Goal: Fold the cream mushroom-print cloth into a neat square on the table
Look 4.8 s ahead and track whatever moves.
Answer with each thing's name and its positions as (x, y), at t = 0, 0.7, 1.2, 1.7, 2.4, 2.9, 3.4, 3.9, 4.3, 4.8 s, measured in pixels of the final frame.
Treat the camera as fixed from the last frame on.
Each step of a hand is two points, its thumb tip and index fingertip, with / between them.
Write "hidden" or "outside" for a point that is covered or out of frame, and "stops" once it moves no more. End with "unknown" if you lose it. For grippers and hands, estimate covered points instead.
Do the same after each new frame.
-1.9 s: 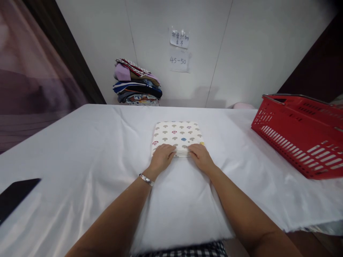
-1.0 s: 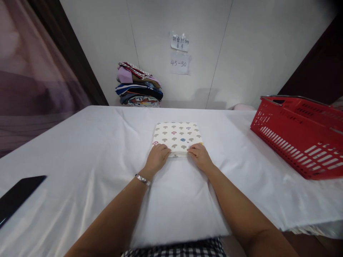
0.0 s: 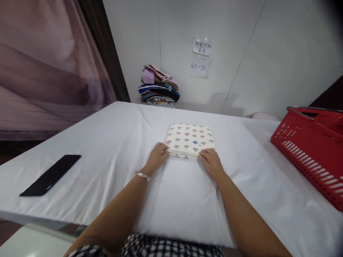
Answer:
left hand: (168, 152)/(170, 151) (167, 151)/(168, 149) (166, 150)/(167, 149) (165, 150)/(168, 148) (166, 151)/(169, 148) (168, 149)/(171, 148) (170, 150)/(173, 147) (173, 150)/(175, 150) (182, 152)/(185, 145) (184, 141)/(185, 137)
right hand: (201, 155)/(197, 155) (201, 156)/(198, 154) (202, 156)/(198, 154) (202, 157)/(197, 154) (203, 156)/(198, 154) (202, 156)/(197, 154) (203, 156)/(197, 154) (202, 156)/(197, 153) (202, 156)/(196, 153) (193, 142)/(190, 137)

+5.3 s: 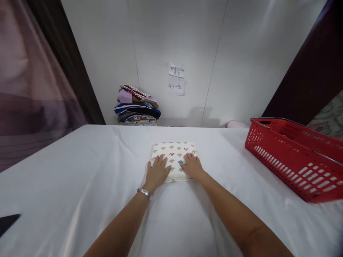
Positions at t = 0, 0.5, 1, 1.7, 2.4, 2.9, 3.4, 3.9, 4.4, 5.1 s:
cream mushroom-print cloth: (174, 160) (175, 160) (176, 159) (178, 168) (181, 167) (172, 170) (167, 173) stops
left hand: (169, 166)/(168, 159) (169, 166)/(168, 159) (163, 165)/(158, 157) (165, 188)/(157, 183) (157, 159)/(150, 153) (149, 169)/(147, 165) (168, 194)/(168, 178) (178, 220)/(181, 193) (162, 208)/(178, 198) (177, 199)/(187, 186)
right hand: (181, 162)/(183, 156) (183, 154)/(185, 148) (192, 160)/(195, 152) (188, 167)/(185, 158) (175, 200)/(171, 184) (183, 203)/(174, 190) (190, 183)/(182, 176) (191, 167)/(190, 159) (194, 196)/(184, 184) (200, 181)/(196, 179)

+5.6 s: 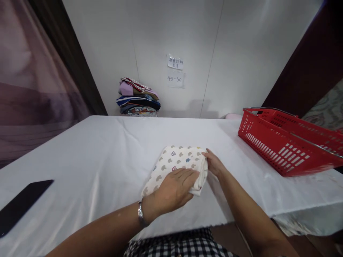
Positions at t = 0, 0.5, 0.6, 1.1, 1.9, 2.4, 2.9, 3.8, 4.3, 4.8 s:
cream mushroom-print cloth: (177, 168) (183, 181) (178, 183) (180, 180) (178, 173) stops
left hand: (192, 188)/(201, 175) (162, 155)/(163, 154) (157, 159)/(157, 159) (158, 153)/(155, 151) (164, 152)/(167, 150) (165, 151)/(168, 149) (165, 150)/(165, 152) (164, 148)/(164, 150) stops
right hand: (202, 152)/(204, 147) (193, 138)/(194, 131) (189, 148)/(189, 140) (194, 153)/(197, 145) (186, 149)/(183, 149) (186, 148)/(183, 149) (186, 148)/(184, 150) (185, 149)/(183, 149) (185, 146)/(183, 147) (184, 146)/(183, 147)

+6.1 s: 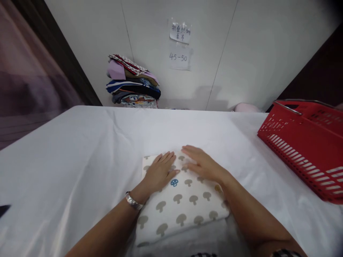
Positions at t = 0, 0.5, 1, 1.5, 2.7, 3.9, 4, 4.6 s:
cream mushroom-print cloth: (180, 193) (179, 192) (180, 190) (180, 191) (179, 192) (180, 191) (181, 190) (179, 184)
left hand: (177, 171)/(178, 157) (175, 170)/(175, 156) (162, 157)/(163, 156) (160, 155)/(160, 160) (181, 152)/(180, 155) (189, 169)/(187, 154) (189, 168)/(186, 154) (186, 165)/(186, 153)
right hand: (184, 166)/(179, 153) (181, 164)/(180, 151) (194, 150)/(192, 147) (193, 152)/(192, 151) (193, 151)/(193, 147) (194, 148)/(195, 150) (194, 150)/(192, 146) (186, 165)/(186, 153)

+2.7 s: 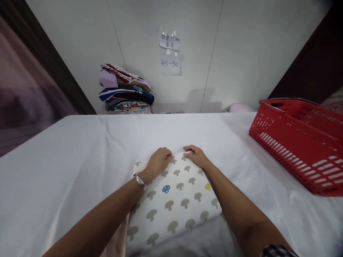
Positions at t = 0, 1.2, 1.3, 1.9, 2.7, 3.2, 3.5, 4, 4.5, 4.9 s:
cream mushroom-print cloth: (171, 197) (173, 195) (173, 195) (172, 188) (172, 187) (172, 186) (172, 175) (174, 180) (177, 176) (180, 175)
left hand: (172, 156)/(172, 159) (181, 172)/(179, 158) (181, 171)/(179, 157) (178, 168)/(178, 157) (146, 161)/(151, 160) (145, 162)/(150, 164) (137, 175)/(140, 179) (140, 182)/(143, 190) (158, 193)/(154, 204) (154, 184)/(157, 184)
right hand: (185, 154)/(185, 150) (186, 150)/(187, 153) (185, 153)/(184, 150) (178, 169)/(179, 156) (182, 168)/(184, 157) (203, 186)/(206, 174) (195, 153)/(200, 147) (195, 179)/(204, 163) (187, 173)/(184, 163) (163, 179)/(163, 175)

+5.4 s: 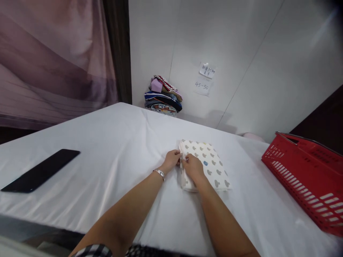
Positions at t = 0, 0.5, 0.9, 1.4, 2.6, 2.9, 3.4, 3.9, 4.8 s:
left hand: (182, 154)/(183, 154) (182, 155)/(183, 155) (182, 154)/(183, 155) (182, 154)/(184, 155) (185, 141)/(184, 144) (179, 136)/(184, 139) (176, 133)/(181, 138) (174, 131)/(180, 135) (185, 146)/(182, 141)
right hand: (184, 160)/(185, 160) (187, 159)/(185, 159) (185, 159)/(183, 161) (186, 162)/(185, 161) (187, 160)/(185, 161) (185, 161)/(184, 162) (181, 165)/(182, 162) (180, 165)/(182, 161) (221, 174)/(226, 170)

